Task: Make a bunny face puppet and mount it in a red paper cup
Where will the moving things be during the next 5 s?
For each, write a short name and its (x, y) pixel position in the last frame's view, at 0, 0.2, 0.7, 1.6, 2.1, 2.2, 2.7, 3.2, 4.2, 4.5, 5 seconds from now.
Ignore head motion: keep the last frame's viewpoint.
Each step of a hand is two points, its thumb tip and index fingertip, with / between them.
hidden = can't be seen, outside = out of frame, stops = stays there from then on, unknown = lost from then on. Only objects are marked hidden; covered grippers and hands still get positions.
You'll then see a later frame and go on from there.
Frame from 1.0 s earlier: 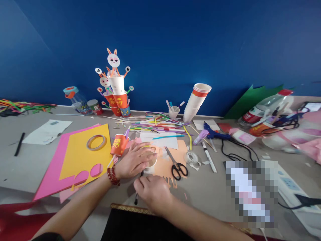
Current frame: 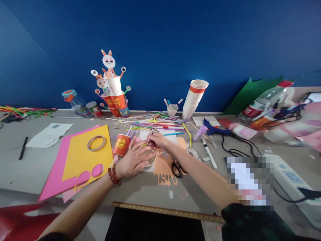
black and white pen: (151, 139) (146, 136) hidden hidden hidden hidden (148, 136) (156, 140) (172, 151) (185, 155) (227, 158)
short white paper cup: (148, 161) (148, 160) (148, 160) (147, 160) (148, 161) (148, 161) (147, 160) (147, 161) (148, 161) (147, 159) (180, 124)
left hand: (147, 161)/(157, 153) (147, 161)/(156, 154) (148, 161)/(156, 154) (148, 161)/(157, 154) (147, 161)/(157, 154) (147, 160)/(157, 154) (146, 159)/(156, 153) (145, 159)/(156, 153) (145, 160)/(156, 154) (148, 166)/(156, 153) (184, 127)/(185, 114)
right hand: (148, 138)/(149, 141) (144, 139)/(145, 141) (137, 140)/(138, 142) (128, 142)/(128, 142) unknown

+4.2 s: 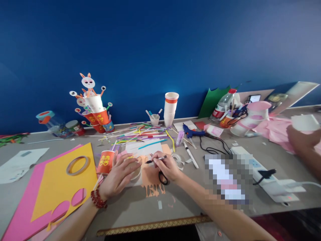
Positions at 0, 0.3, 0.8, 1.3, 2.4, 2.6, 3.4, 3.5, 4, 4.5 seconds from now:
black and white pen: (156, 159) (168, 162) (200, 157) hidden (188, 153) stops
short white paper cup: (134, 174) (133, 172) (160, 132) (174, 127) stops
black-handled scissors: (162, 173) (162, 173) (162, 173) (162, 173) (162, 173) (162, 173) (163, 171) (164, 171) (165, 179) (166, 183)
left hand: (130, 174)/(141, 165) (135, 179)/(141, 165) (163, 135)/(163, 123) (179, 128)/(178, 122) (135, 185)/(137, 168) (134, 181)/(135, 171) (138, 185)/(140, 171) (138, 184)/(140, 171) (134, 181)/(135, 171) (132, 182)/(135, 172)
right hand: (155, 160)/(152, 164) (168, 164)/(161, 160) (197, 155)/(193, 148) unknown

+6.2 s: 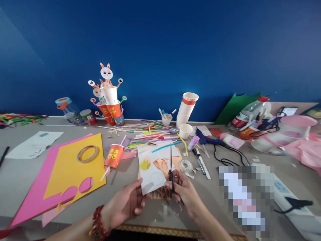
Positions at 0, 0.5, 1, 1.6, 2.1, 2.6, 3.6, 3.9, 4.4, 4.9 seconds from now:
black-handled scissors: (171, 173) (187, 211) (178, 211) (167, 211) (167, 209) (166, 208) (179, 204) (183, 203) (175, 187) (176, 187)
white paper sheet with yellow drawing: (150, 173) (154, 171) (155, 169) (155, 171) (155, 172) (155, 172) (153, 171) (144, 173) (149, 175) (141, 175)
left hand: (145, 179)/(149, 185) (162, 185)/(160, 184) (165, 186)/(162, 187) (159, 188)/(160, 192) (160, 188)/(162, 192) (158, 188)/(162, 193) (155, 188)/(157, 189) (139, 184)/(140, 183) (154, 199)/(153, 192) (148, 190)/(148, 189)
right hand: (165, 181)/(171, 179) (186, 211)/(185, 226) unknown

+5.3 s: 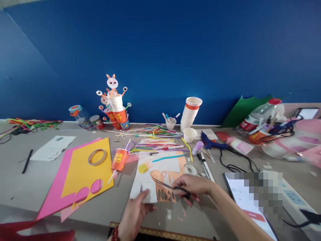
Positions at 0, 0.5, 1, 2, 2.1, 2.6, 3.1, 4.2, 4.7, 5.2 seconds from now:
black-handled scissors: (172, 187) (164, 184) (164, 184) (164, 182) (164, 182) (162, 180) (162, 178) (178, 166) (168, 173) (166, 177)
white paper sheet with yellow drawing: (143, 178) (143, 178) (143, 178) (143, 177) (142, 176) (142, 176) (142, 176) (139, 164) stops
small white paper piece with traced circle: hidden hidden hidden hidden hidden hidden hidden (165, 170) (154, 162) (153, 164)
left hand: (150, 188)/(148, 183) (150, 189)/(148, 181) (150, 189)/(150, 186) (149, 189)/(148, 182) (149, 189)/(148, 184) (150, 189)/(148, 188) (150, 190)/(148, 189) (165, 167)/(164, 165) (158, 163)/(158, 162) (157, 163)/(157, 162)
right hand: (172, 192)/(181, 198) (165, 189)/(174, 192) (165, 190)/(173, 192) (166, 186)/(173, 188) (165, 186)/(173, 187) (165, 185)/(167, 185) (166, 185)/(167, 183) (169, 172)/(175, 169) (166, 177)/(171, 181) (164, 181)/(170, 185)

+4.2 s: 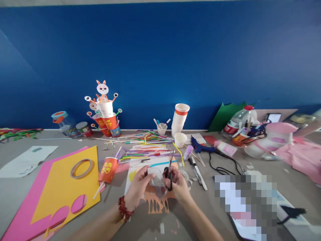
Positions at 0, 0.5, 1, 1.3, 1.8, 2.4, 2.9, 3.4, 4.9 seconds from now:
black-handled scissors: (169, 171) (159, 180) (158, 184) stops
small white paper piece with traced circle: (156, 176) (145, 169) (144, 170) stops
left hand: (157, 173)/(155, 171) (149, 170)/(149, 168) (148, 170)/(148, 169) (149, 170)/(148, 169) (148, 170)/(147, 170) (148, 169)/(147, 169) (147, 169)/(146, 170) (147, 169)/(146, 169) (146, 168)/(145, 167)
right hand: (161, 178)/(167, 174) (157, 183)/(163, 188) (156, 189)/(162, 192) (156, 188)/(164, 192) (155, 187)/(164, 192) (155, 187)/(165, 193) (156, 187)/(166, 192) stops

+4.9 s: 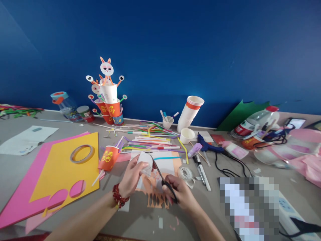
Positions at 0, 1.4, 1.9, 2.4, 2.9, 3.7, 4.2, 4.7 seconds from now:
black-handled scissors: (164, 181) (175, 173) (162, 176) stops
small white paper piece with traced circle: (145, 163) (160, 177) (149, 161) stops
left hand: (150, 163)/(149, 161) (162, 179)/(160, 178) (150, 160)/(151, 157) (151, 162)/(152, 158) stops
right hand: (162, 185)/(170, 191) (164, 182)/(169, 175) (160, 182)/(162, 186) (157, 183)/(161, 188) (156, 181)/(161, 188) (156, 181)/(161, 188) (156, 182)/(162, 189) (158, 181)/(163, 189)

